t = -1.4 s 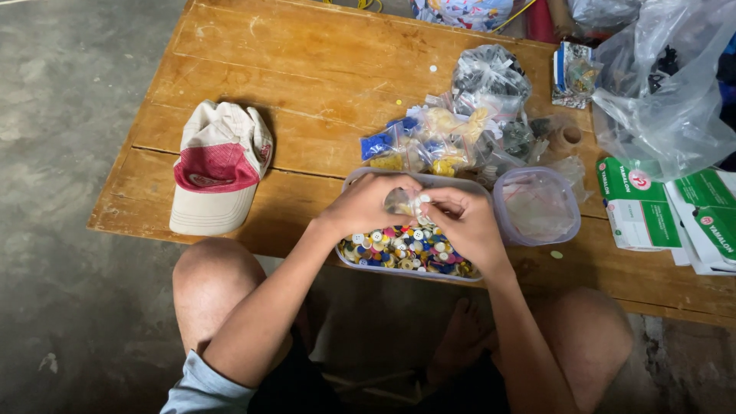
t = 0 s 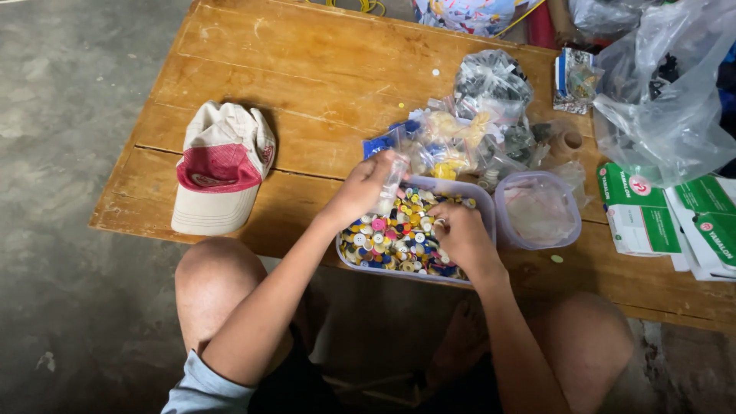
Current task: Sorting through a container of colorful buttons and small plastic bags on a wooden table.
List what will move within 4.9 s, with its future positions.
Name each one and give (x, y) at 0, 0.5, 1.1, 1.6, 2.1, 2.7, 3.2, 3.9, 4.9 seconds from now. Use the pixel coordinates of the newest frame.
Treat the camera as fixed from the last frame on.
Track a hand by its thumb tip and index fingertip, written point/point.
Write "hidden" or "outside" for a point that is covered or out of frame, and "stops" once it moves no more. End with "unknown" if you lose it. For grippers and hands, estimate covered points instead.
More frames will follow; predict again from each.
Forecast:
small clear plastic bag: (391, 182) (389, 171) (397, 184) (406, 194) (406, 198) (401, 171) (402, 173) (406, 187) (411, 199)
left hand: (395, 154)/(410, 170) (408, 183)/(396, 160) (421, 198)/(409, 177) (420, 210)/(412, 197) (428, 213)/(419, 195) (421, 183)/(408, 157) (418, 178)/(412, 163) (421, 192)/(412, 174) (423, 215)/(424, 193)
right hand: (435, 224)/(426, 212) (432, 226)/(421, 226) (429, 233)/(426, 223) (431, 213)/(435, 205) (431, 208)/(419, 184) (431, 251)/(430, 238) (409, 250)/(405, 238) (403, 251)/(396, 245) (435, 199)/(434, 191)

